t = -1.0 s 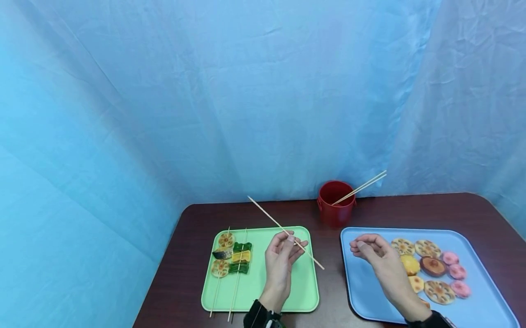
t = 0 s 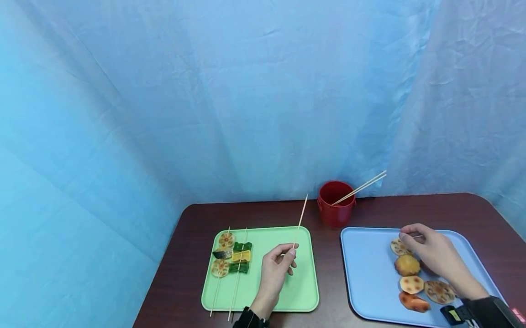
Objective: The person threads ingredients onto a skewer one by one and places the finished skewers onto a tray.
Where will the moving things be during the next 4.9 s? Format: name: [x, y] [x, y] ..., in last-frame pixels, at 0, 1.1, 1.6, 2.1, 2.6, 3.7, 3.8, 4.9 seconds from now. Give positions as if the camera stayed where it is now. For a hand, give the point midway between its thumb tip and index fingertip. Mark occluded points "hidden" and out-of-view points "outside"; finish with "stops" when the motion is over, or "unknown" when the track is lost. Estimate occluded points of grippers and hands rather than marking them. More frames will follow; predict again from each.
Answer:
bamboo skewer: [295, 241] [291, 246] [290, 247] [290, 248] [295, 248] [312, 263] stops
lotus root slice: [399, 247] [399, 246] [400, 246] [397, 242] [382, 231] [354, 222] stops
left hand: [298, 247] [293, 251] [292, 252] [293, 253] [296, 255] [309, 268] stops
right hand: [400, 233] [398, 244] [399, 245] [395, 239] [384, 225] [359, 215] stops

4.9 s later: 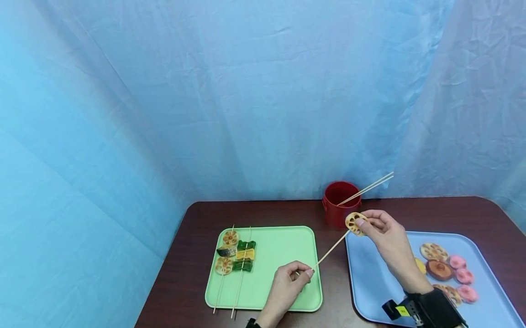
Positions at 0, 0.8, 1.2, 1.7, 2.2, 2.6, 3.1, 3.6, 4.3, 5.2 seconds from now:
bamboo skewer: [317, 264] [318, 268] [325, 262] [327, 258] [328, 256] [327, 254] [324, 254] [316, 254] [312, 254] [311, 254]
lotus root slice: [357, 223] [353, 228] [340, 239] [335, 242] [332, 247] [328, 252] [324, 252] [316, 253] [312, 254] [311, 254]
left hand: [315, 271] [318, 273] [323, 269] [327, 266] [328, 264] [328, 263] [322, 263] [316, 263] [311, 264] [310, 264]
right hand: [360, 216] [354, 220] [342, 233] [336, 237] [333, 242] [329, 247] [339, 240] [386, 237] [409, 253] [404, 260]

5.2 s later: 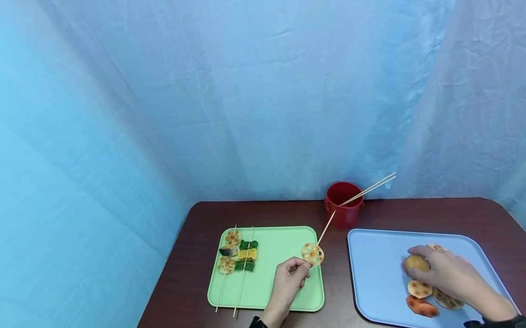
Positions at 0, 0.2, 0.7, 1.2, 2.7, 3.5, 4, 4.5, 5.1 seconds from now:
bamboo skewer: [312, 254] [313, 254] [312, 256] [314, 259] [331, 269] [331, 265] [331, 262] [329, 264] [322, 260]
lotus root slice: [312, 254] [313, 254] [312, 256] [315, 259] [332, 268] [333, 263] [331, 261] [329, 264] [321, 261]
round yellow food piece: [416, 265] [415, 259] [406, 243] [391, 241] [371, 227] [356, 236] [344, 245] [340, 248] [332, 245]
left hand: [312, 264] [312, 265] [312, 266] [315, 269] [328, 278] [328, 275] [326, 273] [326, 273] [319, 270]
right hand: [406, 261] [407, 253] [410, 239] [392, 232] [370, 219] [354, 229] [341, 238] [339, 238] [365, 234]

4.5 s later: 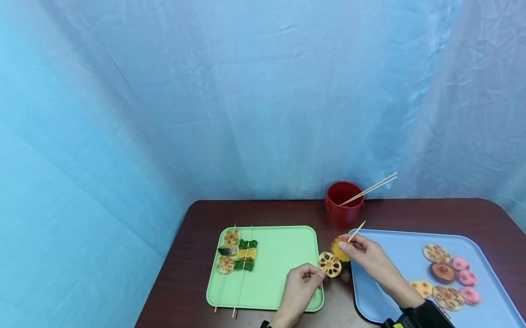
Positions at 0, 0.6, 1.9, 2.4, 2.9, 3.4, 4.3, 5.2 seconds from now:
bamboo skewer: [330, 264] [323, 260] [312, 258] [311, 258] [310, 258] [310, 258] [315, 254] [323, 261]
lotus root slice: [330, 264] [322, 261] [312, 259] [311, 259] [310, 258] [310, 258] [315, 255] [322, 262]
round yellow food piece: [342, 249] [334, 246] [323, 243] [322, 243] [321, 243] [321, 243] [326, 240] [336, 248]
grilled potato slice: [421, 289] [421, 289] [421, 289] [420, 290] [419, 290] [415, 286] [388, 241] [374, 223]
left hand: [326, 273] [319, 270] [310, 269] [309, 269] [309, 269] [308, 268] [313, 265] [319, 270]
right hand: [340, 238] [366, 235] [414, 276] [411, 283] [411, 286] [412, 281] [387, 235] [374, 217]

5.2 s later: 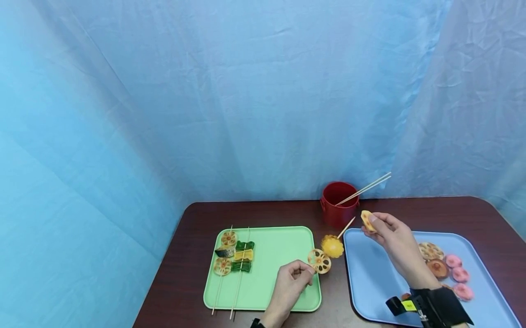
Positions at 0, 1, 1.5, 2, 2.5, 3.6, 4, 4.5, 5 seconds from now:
round yellow food piece: [332, 247] [335, 250] [336, 249] [337, 247] [339, 246] [334, 248] [333, 246] [325, 243] [322, 242]
grilled potato slice: [368, 221] [364, 218] [355, 223] [344, 233] [346, 231] [341, 233] [339, 231] [332, 226] [329, 226]
right hand: [369, 216] [366, 213] [357, 216] [347, 228] [350, 227] [345, 231] [348, 230] [374, 239] [395, 268]

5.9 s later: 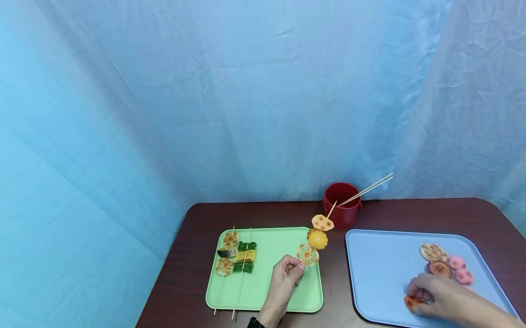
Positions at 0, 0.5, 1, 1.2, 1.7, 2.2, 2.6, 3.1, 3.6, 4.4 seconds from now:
bamboo skewer: [309, 251] [309, 252] [310, 253] [310, 254] [311, 254] [312, 255] [313, 256] [314, 256] [319, 259] [321, 260]
lotus root slice: [307, 254] [307, 255] [309, 256] [309, 257] [309, 257] [310, 258] [312, 259] [313, 259] [317, 263] [318, 264]
round yellow food piece: [317, 239] [317, 239] [318, 241] [319, 241] [319, 241] [320, 243] [322, 244] [324, 243] [329, 248] [331, 249]
grilled potato slice: [322, 222] [323, 223] [324, 224] [324, 225] [324, 225] [327, 226] [329, 227] [331, 228] [336, 232] [339, 234]
browned chicken wing: [416, 303] [415, 299] [415, 294] [412, 292] [400, 268] [384, 245] [380, 238] [370, 229] [362, 215] [356, 209]
left hand: [305, 264] [305, 264] [306, 266] [306, 266] [307, 266] [307, 267] [308, 267] [309, 268] [312, 271] [314, 272]
right hand: [411, 303] [409, 297] [410, 294] [408, 291] [392, 268] [381, 241] [379, 229] [372, 219] [367, 209] [362, 206]

